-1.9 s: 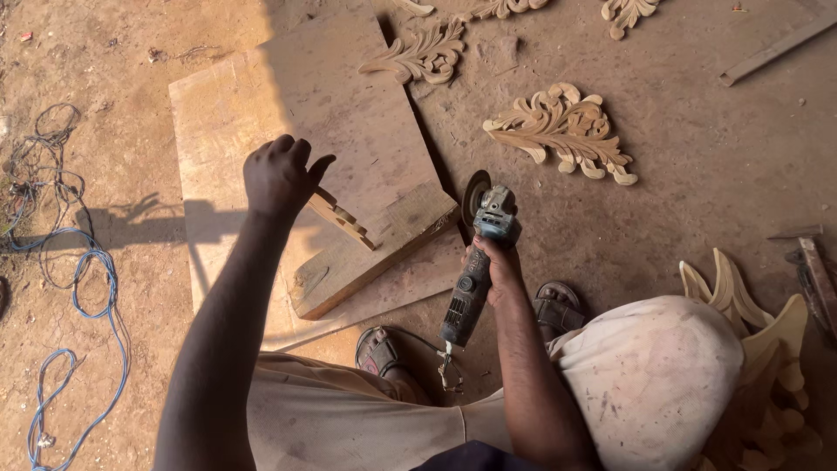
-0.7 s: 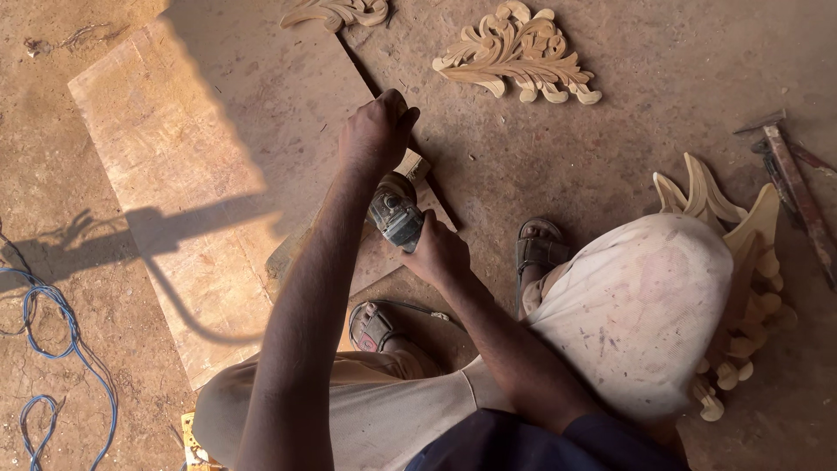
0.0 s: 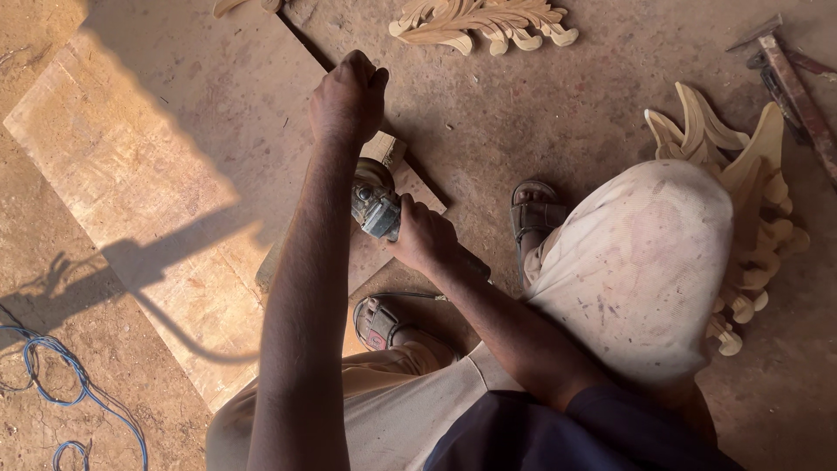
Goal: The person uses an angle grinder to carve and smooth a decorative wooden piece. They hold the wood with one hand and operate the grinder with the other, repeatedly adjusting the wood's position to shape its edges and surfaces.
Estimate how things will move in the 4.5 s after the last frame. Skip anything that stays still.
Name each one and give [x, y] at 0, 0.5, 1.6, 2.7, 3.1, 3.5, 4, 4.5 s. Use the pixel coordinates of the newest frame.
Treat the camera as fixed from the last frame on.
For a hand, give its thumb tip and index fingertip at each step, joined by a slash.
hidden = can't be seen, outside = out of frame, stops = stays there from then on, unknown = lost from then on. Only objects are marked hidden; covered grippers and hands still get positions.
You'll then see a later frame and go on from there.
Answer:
angle grinder: [386, 220] [397, 211] [372, 231] [383, 228] [406, 243] [380, 232] [402, 246] [394, 250]
left hand: [384, 72]/[367, 83] [393, 112]/[375, 118] [361, 122]/[341, 128] [374, 141]/[354, 145] [344, 157]/[328, 161] [352, 162]/[334, 165] [328, 187]/[313, 180] [319, 201]/[306, 193]
right hand: [390, 242]/[405, 202] [394, 234]/[412, 197] [373, 255]/[389, 220] [381, 253]/[394, 220] [381, 242]/[385, 224] [376, 259]/[391, 223] [380, 242]/[376, 225] [371, 250]/[369, 234]

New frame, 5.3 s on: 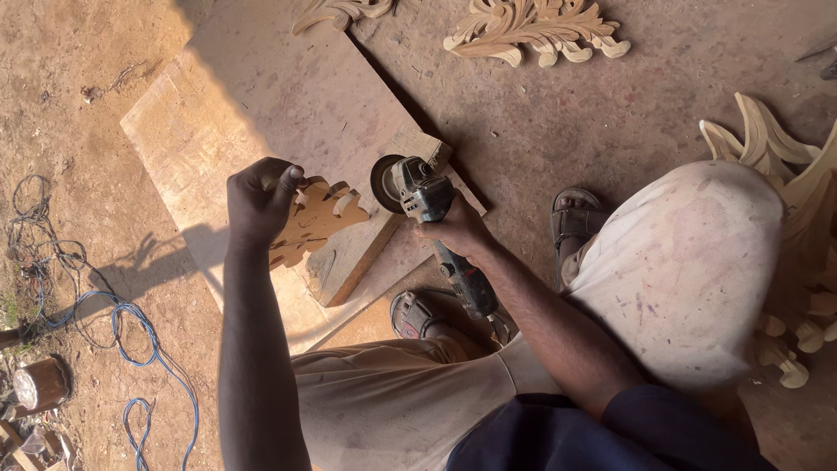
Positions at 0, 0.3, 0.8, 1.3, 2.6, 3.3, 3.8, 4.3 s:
angle grinder: [438, 229] [437, 228] [445, 230] [449, 229] [460, 227] [454, 218] [434, 230] [419, 237]
carved wooden leaf ornament: [303, 218] [326, 218] [347, 214] [349, 216] [327, 219] [296, 224] [323, 220] [329, 219]
left hand: [303, 165]/[299, 175] [358, 163]/[345, 167] [394, 164]/[381, 164] [394, 168]/[383, 166] [274, 174]/[278, 178] [194, 223]/[218, 220] [306, 225]/[309, 226] [330, 228]/[327, 235]
right hand: [416, 232]/[423, 214] [416, 236]/[426, 204] [422, 237]/[435, 198] [429, 237]/[445, 200] [439, 224]/[446, 205] [433, 217]/[436, 200] [414, 234]/[417, 202] [401, 250]/[418, 216]

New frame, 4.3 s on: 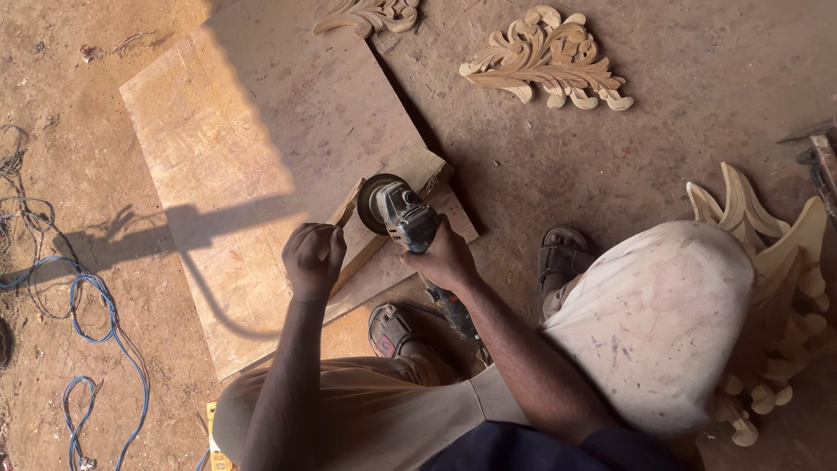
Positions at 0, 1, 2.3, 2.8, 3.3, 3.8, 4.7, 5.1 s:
angle grinder: [424, 249] [427, 243] [481, 221] [482, 222] [446, 225] [421, 242] [434, 238] [430, 238]
carved wooden leaf ornament: [340, 217] [345, 225] [353, 239] [352, 228] [308, 184] stops
left hand: [339, 226]/[335, 233] [354, 230]/[349, 235] [360, 206]/[333, 195] [348, 166]/[326, 161] [288, 163]/[261, 159] [294, 173]/[270, 168] [319, 166]/[291, 160] [332, 168]/[305, 159]
right hand: [404, 259]/[425, 228] [411, 256]/[431, 224] [471, 206]/[481, 198] [470, 207]/[479, 203] [433, 212]/[441, 207] [403, 233]/[411, 224] [412, 237]/[423, 224] [410, 239]/[420, 221]

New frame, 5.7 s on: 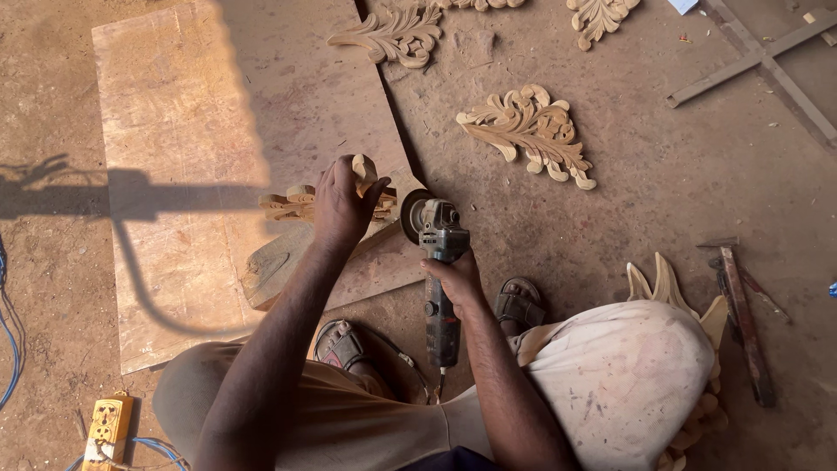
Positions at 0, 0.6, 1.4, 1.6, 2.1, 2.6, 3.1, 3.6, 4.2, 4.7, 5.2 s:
angle grinder: [441, 271] [453, 269] [447, 272] [446, 271] [439, 269] [428, 268] [430, 268] [452, 274] [471, 288] [468, 288] [464, 286]
carved wooden leaf ornament: [335, 200] [364, 209] [359, 196] [349, 196] [313, 214] [335, 206] [339, 215] [377, 216] [401, 228] stops
left hand: [386, 182]/[358, 164] [428, 197]/[416, 178] [402, 193]/[390, 185] [358, 172]/[345, 166] [271, 166]/[258, 164] [313, 189]/[300, 171] [328, 207]/[325, 192] [398, 224]/[401, 208] [439, 240]/[442, 223] [440, 240]/[441, 226] [433, 237]/[436, 222]
right hand: [422, 266]/[434, 253] [436, 269]/[458, 246] [431, 263]/[438, 255] [431, 260]/[437, 255] [424, 259]/[431, 251] [415, 258]/[422, 244] [416, 261]/[421, 247] [434, 266]/[440, 255] [456, 276]/[462, 264] stops

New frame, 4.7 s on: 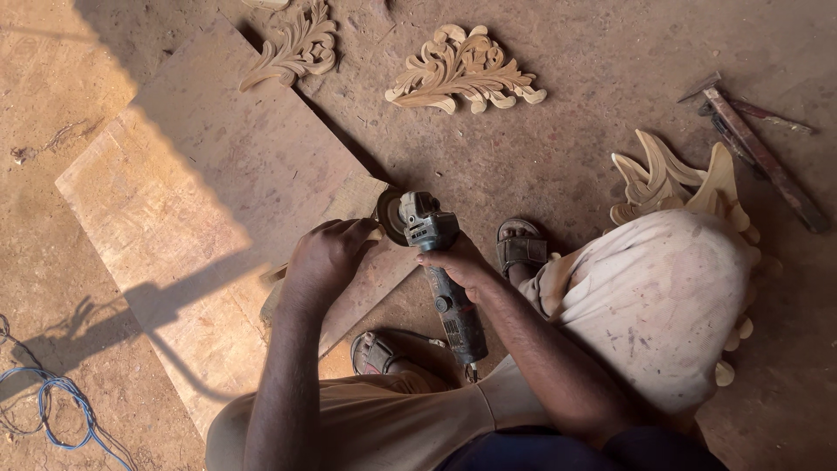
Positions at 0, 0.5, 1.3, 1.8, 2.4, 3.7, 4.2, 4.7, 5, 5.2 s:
angle grinder: [441, 267] [435, 267] [445, 265] [435, 269] [412, 273] [414, 273] [417, 277] [412, 281] [407, 287] [403, 287]
carved wooden leaf ornament: [335, 243] [334, 246] [319, 238] [281, 249] [294, 240] [305, 239] [303, 239] [300, 241] [280, 251] [268, 258]
left hand: [376, 241]/[372, 226] [367, 242]/[365, 225] [326, 235]/[323, 219] [256, 209]/[249, 214] [311, 216]/[303, 225] [348, 197]/[331, 210] [340, 200]/[323, 212] [325, 209]/[312, 219] [255, 229]/[251, 236] [235, 244]/[234, 247]
right hand: [421, 262]/[425, 250] [418, 261]/[422, 251] [421, 259]/[429, 247] [412, 265]/[418, 252] [395, 275]/[403, 258] [396, 276]/[407, 253] [397, 277]/[403, 259] [393, 279]/[396, 262] [389, 279]/[392, 273] [384, 282]/[388, 274]

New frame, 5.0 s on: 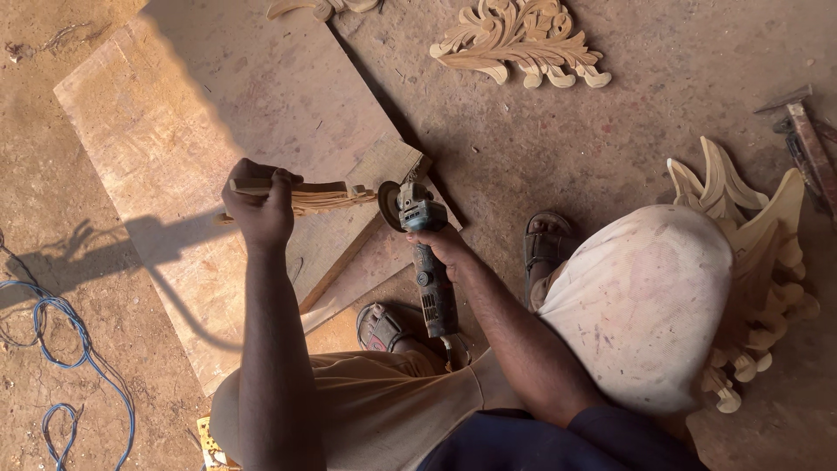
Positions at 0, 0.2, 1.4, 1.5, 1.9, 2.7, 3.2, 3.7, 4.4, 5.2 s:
angle grinder: [426, 250] [422, 249] [426, 235] [426, 236] [431, 239] [428, 239] [432, 242] [428, 243] [438, 232] [446, 227]
carved wooden leaf ornament: [303, 198] [292, 203] [267, 240] [268, 245] [279, 208] [302, 177] [299, 178] [281, 200] [256, 220] [257, 240]
left hand: [281, 172]/[277, 178] [260, 184]/[259, 187] [179, 254]/[171, 256] [179, 251]/[167, 253] [235, 181]/[210, 181] [312, 129]/[294, 130] [305, 128]/[289, 128] [226, 174]/[208, 172] [204, 208]/[160, 204] [289, 236]/[276, 216]
right hand: [409, 239]/[413, 234] [405, 241]/[409, 234] [408, 225]/[415, 215] [406, 230]/[413, 217] [410, 236]/[433, 212] [409, 239]/[421, 217] [412, 241]/[421, 217] [410, 244]/[417, 226] [417, 225]/[426, 208] [428, 217]/[436, 202]

